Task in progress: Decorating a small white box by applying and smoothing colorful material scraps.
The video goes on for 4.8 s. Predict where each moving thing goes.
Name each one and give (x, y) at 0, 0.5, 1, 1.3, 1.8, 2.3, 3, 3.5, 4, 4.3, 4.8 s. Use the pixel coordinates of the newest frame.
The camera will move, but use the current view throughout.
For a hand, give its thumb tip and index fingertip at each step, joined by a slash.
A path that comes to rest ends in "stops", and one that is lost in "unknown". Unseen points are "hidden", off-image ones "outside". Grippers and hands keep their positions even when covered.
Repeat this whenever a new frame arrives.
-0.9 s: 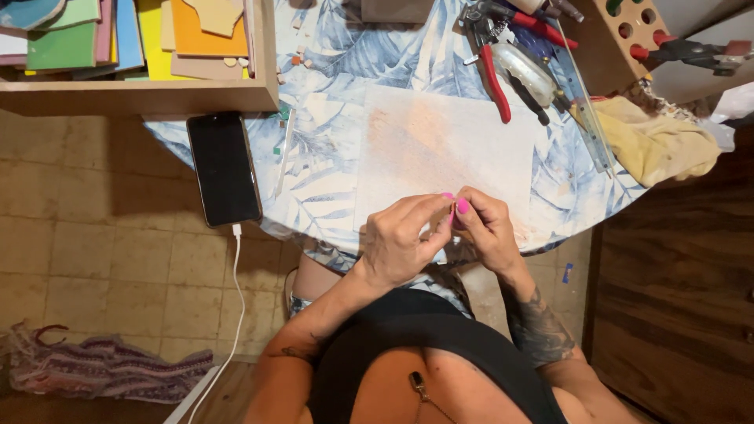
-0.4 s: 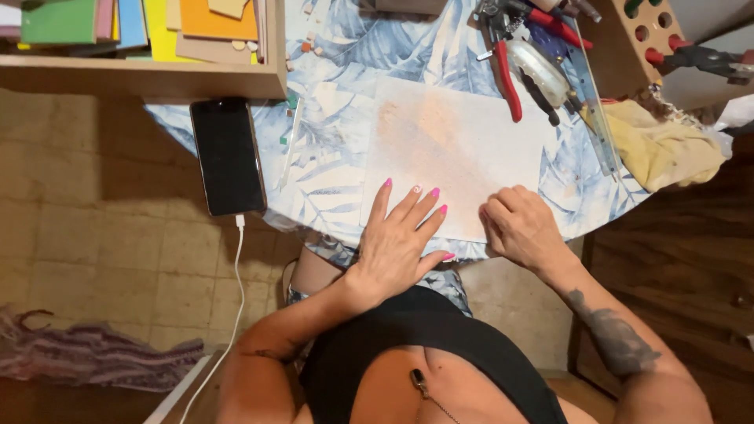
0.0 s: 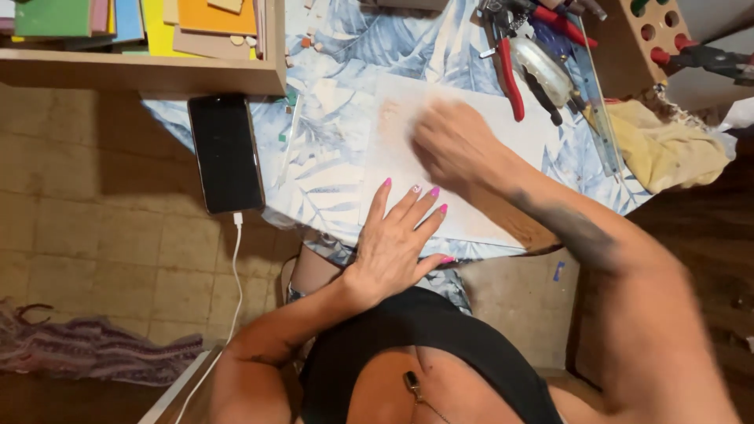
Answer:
left hand: (449, 259)/(444, 210) (469, 227)/(468, 196) (462, 213)/(461, 196) (453, 211)/(455, 193) (447, 237)/(440, 197) (439, 253)/(436, 204) (471, 231)/(477, 184) (461, 212)/(470, 198) (459, 214)/(460, 201) (450, 226)/(444, 193) (434, 256)/(433, 204)
right hand: (414, 143)/(427, 143) (480, 206)/(468, 224) (465, 201)/(453, 222) (472, 195)/(456, 220) (475, 209)/(487, 209) (413, 130)/(425, 133) (473, 197)/(460, 209) (469, 200)/(460, 216) (465, 202)/(452, 221) (469, 205)/(468, 212) (395, 124)/(408, 124)

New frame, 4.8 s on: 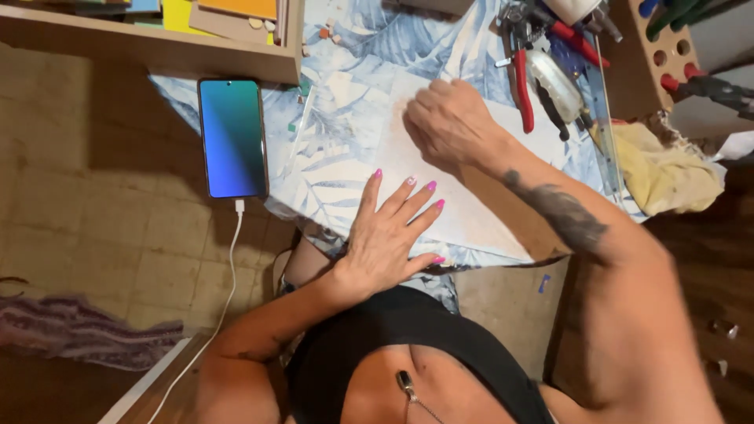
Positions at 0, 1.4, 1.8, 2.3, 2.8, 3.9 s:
small orange tile piece: hidden (449, 9) (450, 8) (444, 7) outside hidden
left hand: (438, 257)/(442, 205) (441, 13)/outside (445, 21)/outside (443, 26)/(459, 3) (454, 47)/(478, 24) (512, 148)/(541, 108)
right hand: (409, 122)/(421, 123) (461, 7)/(431, 21) (460, 15)/(438, 35) (459, 3)/outside outside (426, 50)/(430, 24)

